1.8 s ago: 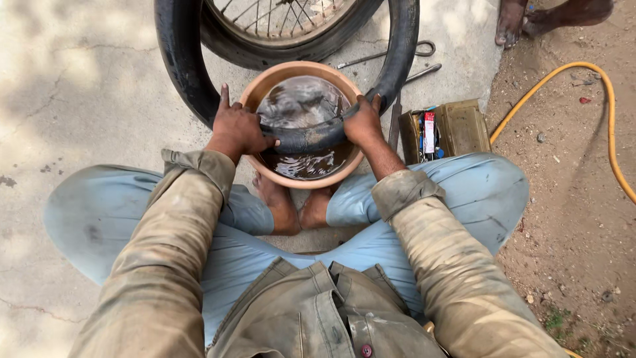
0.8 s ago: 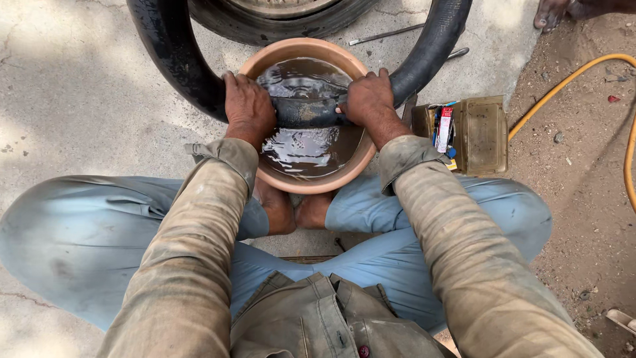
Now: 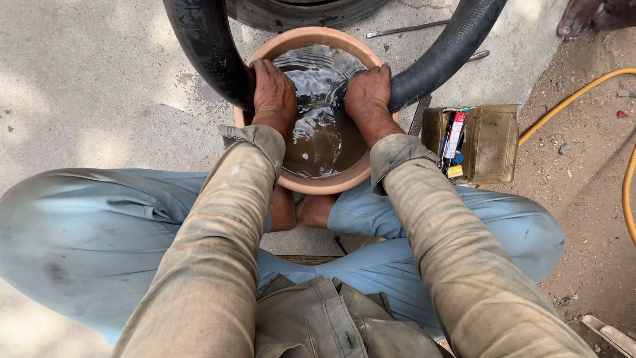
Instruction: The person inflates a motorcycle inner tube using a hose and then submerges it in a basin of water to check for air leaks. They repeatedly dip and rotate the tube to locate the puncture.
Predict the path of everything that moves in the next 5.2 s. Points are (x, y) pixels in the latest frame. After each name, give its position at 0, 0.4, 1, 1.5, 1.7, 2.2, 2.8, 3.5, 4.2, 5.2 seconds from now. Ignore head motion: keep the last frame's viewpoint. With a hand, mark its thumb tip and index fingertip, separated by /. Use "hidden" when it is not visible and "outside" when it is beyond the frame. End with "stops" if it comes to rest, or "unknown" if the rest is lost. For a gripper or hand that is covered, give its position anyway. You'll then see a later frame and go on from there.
black rubber inner tube: (318, 101) (318, 100) (317, 100) (311, 114) (312, 119) (323, 127) (311, 135) (319, 144) (352, 108) (332, 104)
left hand: (284, 86)/(271, 73) (285, 87)/(270, 77) (285, 89)/(271, 74) (277, 101)/(266, 81) (279, 111)/(264, 85) (294, 120)/(261, 57) (257, 64)/outside outside (287, 95)/(270, 51) (294, 68)/(286, 54)
right hand: (356, 94)/(363, 90) (353, 95)/(360, 83) (351, 100)/(357, 92) (344, 118)/(348, 101) (344, 123)/(346, 103) (442, 17)/(465, 1) outside (438, 85)/(441, 100) (467, 56)/(472, 70) (359, 113)/(382, 96)

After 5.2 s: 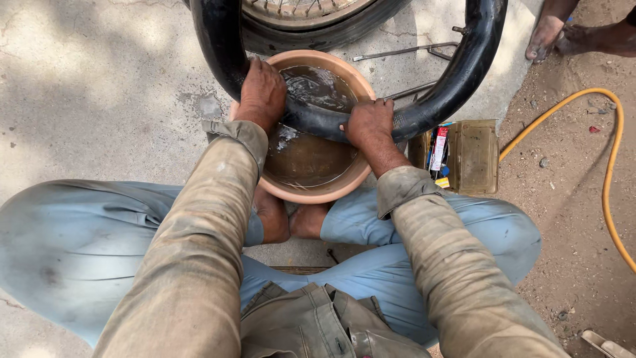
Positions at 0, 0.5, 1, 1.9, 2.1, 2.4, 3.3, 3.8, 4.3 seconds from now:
black rubber inner tube: (316, 120) (314, 117) (318, 119) (319, 118) (319, 116) (317, 117) (308, 123) (305, 148) (296, 151)
left hand: (278, 86)/(271, 73) (284, 89)/(273, 80) (289, 89)/(279, 78) (288, 91)/(280, 76) (288, 91)/(280, 75) (287, 90)/(279, 75) (274, 93)/(268, 74) (257, 138)/(250, 106) (273, 165)/(300, 149)
right hand: (342, 129)/(363, 114) (349, 118)/(357, 111) (348, 117)/(355, 115) (347, 121)/(356, 119) (347, 122)/(355, 119) (346, 121)/(354, 118) (335, 131)/(351, 121) (342, 168)/(348, 131) (308, 167)/(312, 128)

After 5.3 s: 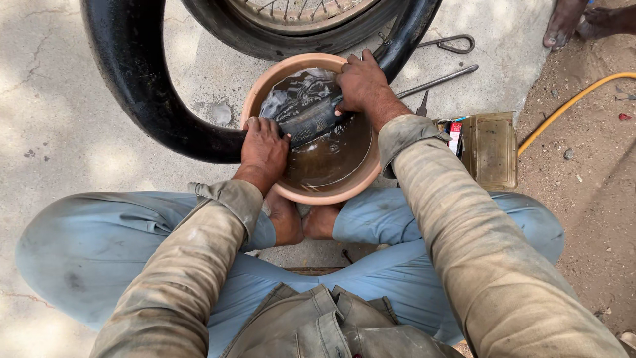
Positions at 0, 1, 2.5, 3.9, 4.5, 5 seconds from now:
black rubber inner tube: (310, 122) (307, 115) (311, 121) (292, 164) (309, 159) (299, 134)
left hand: (281, 144)/(281, 136) (291, 144)/(274, 127) (287, 146)/(279, 133) (210, 47)/outside (268, 64)/(263, 3) (267, 148)/(234, 112)
right hand: (340, 116)/(346, 87) (335, 91)/(336, 84) (335, 105)/(334, 86) (463, 43)/(487, 39) (409, 111)/(411, 123) (374, 101)/(375, 110)

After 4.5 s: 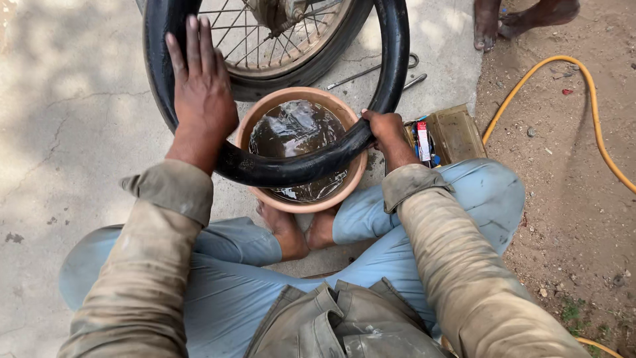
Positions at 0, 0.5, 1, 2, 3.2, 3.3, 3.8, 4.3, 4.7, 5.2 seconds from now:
black rubber inner tube: (288, 171) (272, 153) (277, 144) (266, 137) (273, 160) (277, 169) (228, 173) stops
left hand: (230, 96)/(215, 52) (247, 167)/(214, 143) (252, 148)/(251, 133) (259, 155)/(243, 137) (255, 161)/(244, 147) (257, 173)/(246, 159) (282, 141)/(269, 137) (255, 105)/(276, 116) (257, 121)/(274, 127) (240, 114)/(262, 109)
right hand: (362, 111)/(368, 121) (329, 109)/(333, 116) (310, 143)/(307, 127) (304, 133)/(305, 127) (303, 156)/(301, 139) (308, 162)/(306, 145) (299, 124)/(296, 122) (301, 118)/(297, 123) (286, 105)/(284, 112) (252, 126)/(254, 117)

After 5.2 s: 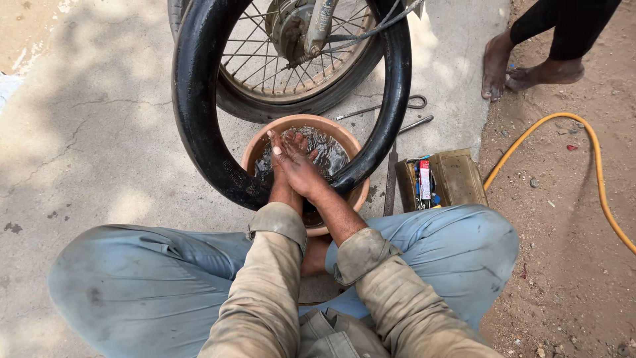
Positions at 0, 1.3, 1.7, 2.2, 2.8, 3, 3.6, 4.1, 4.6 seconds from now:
left hand: (272, 135)/(292, 133) (294, 137)/(308, 141) (277, 128)/(304, 139) (288, 154)/(295, 155) (312, 156)/(314, 162) (318, 160)/(314, 168) (318, 163)/(318, 161) (342, 142)/(335, 143) (332, 190)/(322, 168)
right hand: (283, 149)/(285, 140) (301, 130)/(290, 138) (297, 127)/(292, 148) (304, 148)/(300, 154) (318, 148)/(310, 141) (324, 152)/(323, 149) (331, 160)/(332, 158) (349, 134)/(349, 133) (344, 138)/(343, 131)

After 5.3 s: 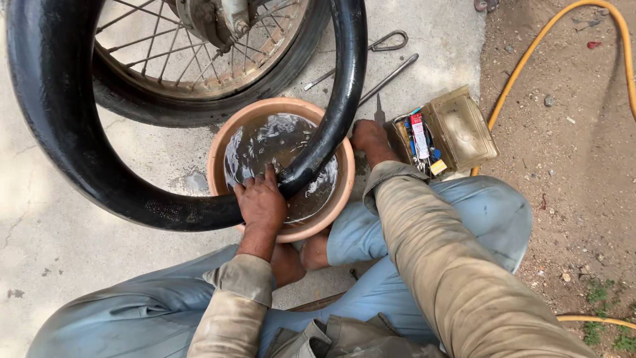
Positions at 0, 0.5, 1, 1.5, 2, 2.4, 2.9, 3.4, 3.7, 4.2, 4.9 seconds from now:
black rubber inner tube: (219, 212) (243, 208) (258, 203) (251, 208) (247, 203) stops
small thin stick: hidden hidden (331, 100) (307, 127) (285, 152) (286, 146) (286, 148) hidden hidden hidden hidden
left hand: (276, 191)/(266, 164) (297, 194)/(285, 175) (306, 186)/(287, 156) (295, 170)/(291, 163) (291, 161)/(294, 160) (289, 155)/(289, 155) (286, 156)/(287, 155) (287, 158)/(290, 159) (289, 156)/(291, 158) (287, 162)/(266, 151) (286, 162)/(262, 152)
right hand: (352, 138)/(356, 133) (367, 124)/(382, 123) (332, 100)/(327, 94) (304, 152)/(303, 147) (286, 149)/(286, 147) (286, 137)/(285, 134) (281, 139)/(284, 138) (282, 152)/(286, 149) (285, 153)/(286, 151) (280, 152)/(279, 143) (281, 152)/(286, 145)

